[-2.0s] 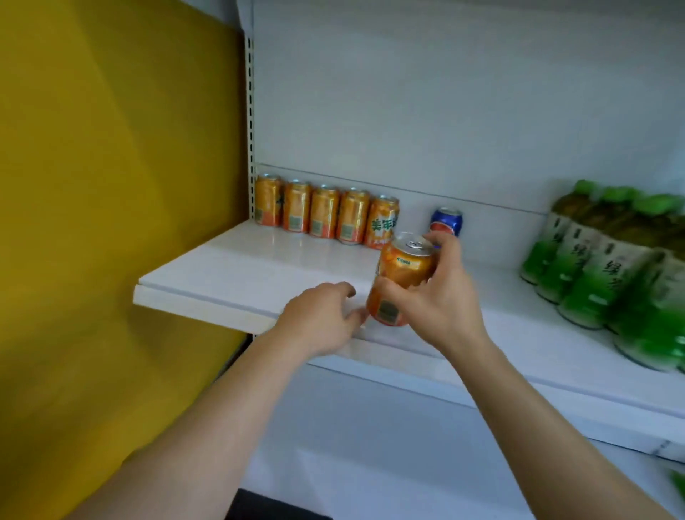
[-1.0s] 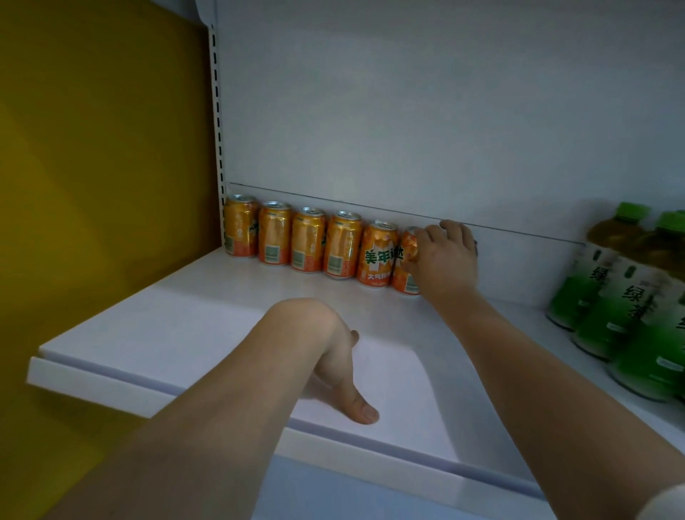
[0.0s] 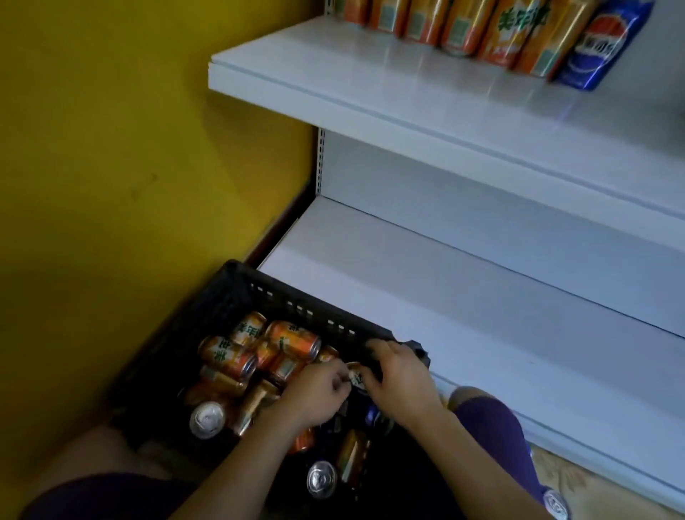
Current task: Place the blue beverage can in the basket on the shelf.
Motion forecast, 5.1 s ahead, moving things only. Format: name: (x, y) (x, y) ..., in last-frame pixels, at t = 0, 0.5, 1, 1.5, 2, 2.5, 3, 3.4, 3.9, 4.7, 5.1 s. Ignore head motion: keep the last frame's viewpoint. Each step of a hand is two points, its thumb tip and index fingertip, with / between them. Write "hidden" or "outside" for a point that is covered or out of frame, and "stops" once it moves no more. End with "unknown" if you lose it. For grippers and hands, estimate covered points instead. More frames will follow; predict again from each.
blue Pepsi can: (371, 413) (354, 382) (479, 227) (656, 120) (642, 98) (627, 73) (632, 60) (651, 57) stops
blue Pepsi can: (322, 477) (322, 477) hidden hidden hidden hidden hidden hidden (316, 479) (361, 367) (508, 236)
left hand: (350, 380)/(353, 376) (348, 410)/(346, 349) (500, 253)/(464, 205) (589, 176)/(570, 131) (584, 192)/(565, 130) (576, 190)/(572, 126) (586, 190)/(583, 115) (419, 263)/(422, 240) (293, 443)/(305, 432) (375, 360)/(373, 353) (475, 199)/(491, 217)
right hand: (360, 365)/(365, 338) (346, 403)/(362, 352) (481, 224)/(522, 163) outside outside (659, 44)/outside outside (469, 216)/(470, 199) (308, 470)/(324, 446) (392, 341)/(380, 332) (481, 261)/(535, 178)

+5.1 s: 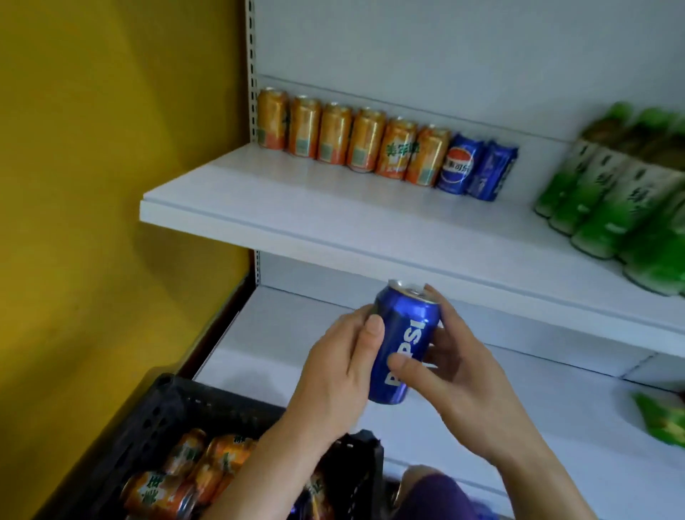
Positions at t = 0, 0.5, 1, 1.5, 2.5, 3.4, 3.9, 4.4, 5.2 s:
blue Pepsi can: (402, 343) (473, 208) (458, 182) stops
blue Pepsi can: hidden hidden hidden hidden outside (304, 447) (403, 326) (513, 211) (493, 185)
left hand: (374, 315)/(393, 320) (440, 259)/(420, 237) (430, 269)/(413, 225) (433, 265)/(416, 223) outside/(265, 506) (324, 474)/(305, 440) (378, 297)/(396, 320) (471, 260)/(454, 255) (476, 265)/(455, 229)
right hand: (390, 363)/(417, 288) (459, 212)/(503, 175) (448, 188)/(480, 164) (447, 184)/(485, 159) (293, 509)/(291, 482) (293, 457)/(316, 412) (397, 327)/(410, 275) (500, 208)/(539, 173) (484, 182)/(521, 159)

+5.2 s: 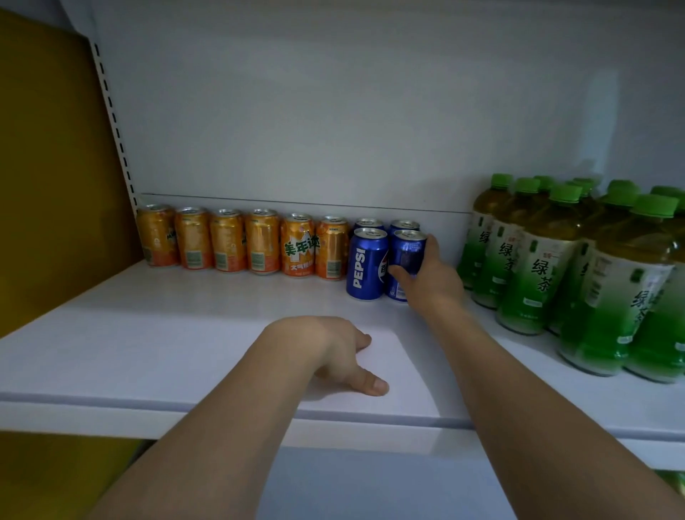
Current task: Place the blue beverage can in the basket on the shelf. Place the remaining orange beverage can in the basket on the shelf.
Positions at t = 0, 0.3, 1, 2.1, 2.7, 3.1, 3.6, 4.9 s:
orange Mirinda can: outside outside outside outside (128, 302) (140, 266) (148, 249) (155, 244)
left hand: (387, 382)/(367, 329) (382, 376)/(359, 327) outside outside (110, 391)/(106, 338) (127, 386)/(111, 343) (134, 387)/(117, 342) outside
right hand: (393, 265)/(426, 236) (405, 279)/(429, 255) outside outside (86, 303)/(121, 240) (113, 263)/(130, 224) (118, 248)/(140, 219) outside

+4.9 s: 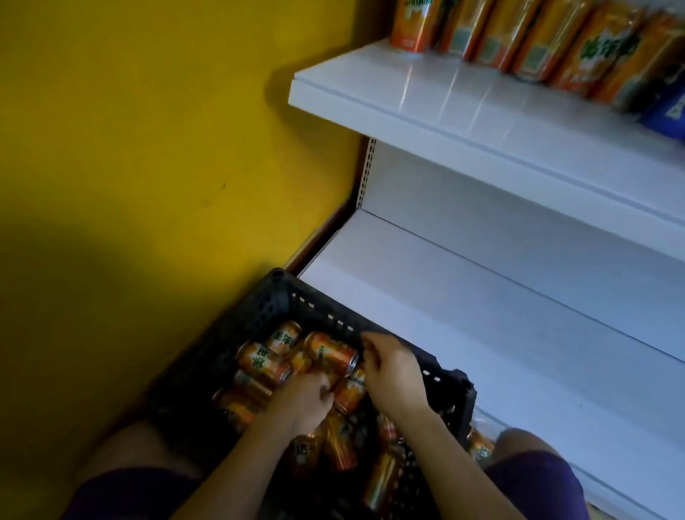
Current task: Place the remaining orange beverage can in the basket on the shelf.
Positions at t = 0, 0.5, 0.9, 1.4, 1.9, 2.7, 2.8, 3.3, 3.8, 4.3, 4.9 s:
orange Mirinda can: (305, 450) (309, 423) (339, 395) (441, 223) outside (481, 15) (478, 14) (460, 9) (467, 5) stops
left hand: (335, 388)/(331, 388) (300, 435)/(311, 420) (333, 436)/(342, 385) (415, 198)/(440, 235) (452, 160)/(419, 109) (437, 125)/(417, 80) (436, 124)/(417, 82) (438, 121)/(420, 77) (441, 125)/(418, 83) (403, 196)/(402, 163) (333, 454)/(340, 447)
right hand: (370, 349)/(361, 332) (301, 445)/(322, 412) (331, 411)/(354, 380) (420, 247)/(435, 186) (512, 57)/outside (472, 24)/outside (480, 19)/outside (464, 1)/outside (471, 9)/outside (492, 134)/(478, 121) (357, 454)/(364, 440)

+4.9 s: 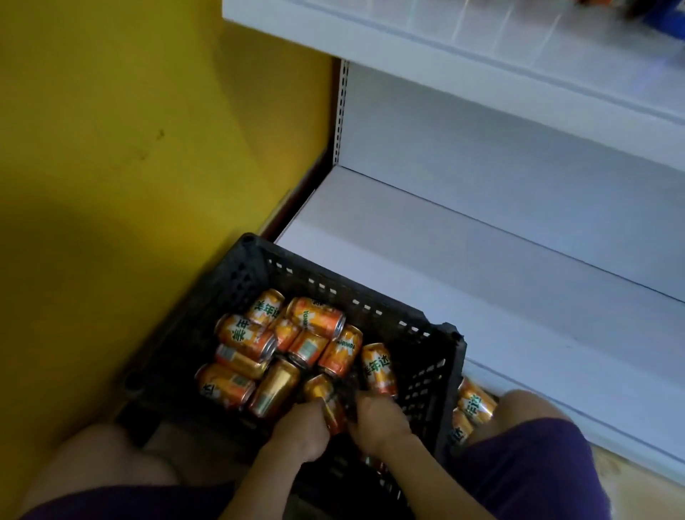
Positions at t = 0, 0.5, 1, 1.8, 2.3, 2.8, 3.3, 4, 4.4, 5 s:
orange Mirinda can: (325, 402) (318, 397) (366, 271) outside outside outside outside outside stops
left hand: (324, 419)/(332, 411) (314, 382)/(306, 370) (392, 291)/(363, 253) (462, 22)/(414, 42) (461, 46)/outside (453, 52)/outside (457, 50)/outside (438, 5)/(422, 23) (346, 311)/(354, 325) (336, 410)/(335, 404)
right hand: (349, 416)/(356, 402) (318, 420)/(340, 380) (391, 290)/(389, 237) outside outside outside outside outside (419, 278)/(397, 262) (380, 409)/(386, 395)

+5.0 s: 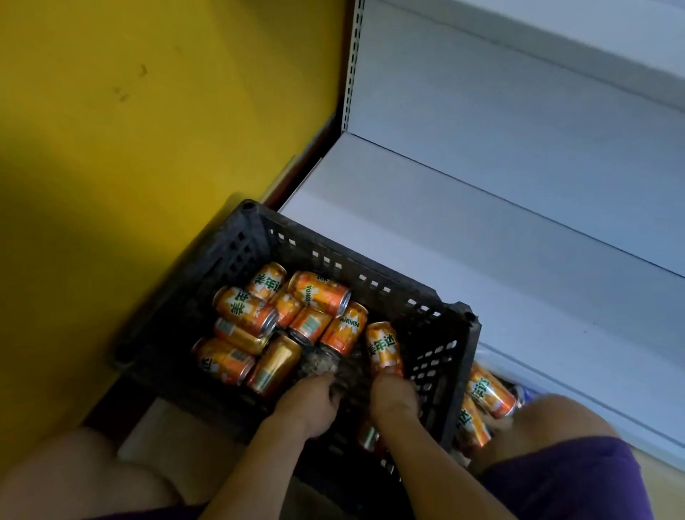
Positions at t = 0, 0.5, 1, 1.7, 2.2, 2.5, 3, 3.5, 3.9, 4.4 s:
orange Mirinda can: (374, 429) (384, 408) (380, 301) hidden outside outside outside outside outside hidden
left hand: (337, 390)/(336, 383) (339, 399)/(337, 387) (397, 333)/(377, 285) outside outside outside outside outside (428, 169)/(419, 179) (352, 359)/(342, 322)
right hand: (383, 390)/(389, 375) (357, 410)/(366, 391) (374, 310)/(391, 269) outside outside outside outside outside (519, 122)/(486, 88) (370, 359)/(393, 331)

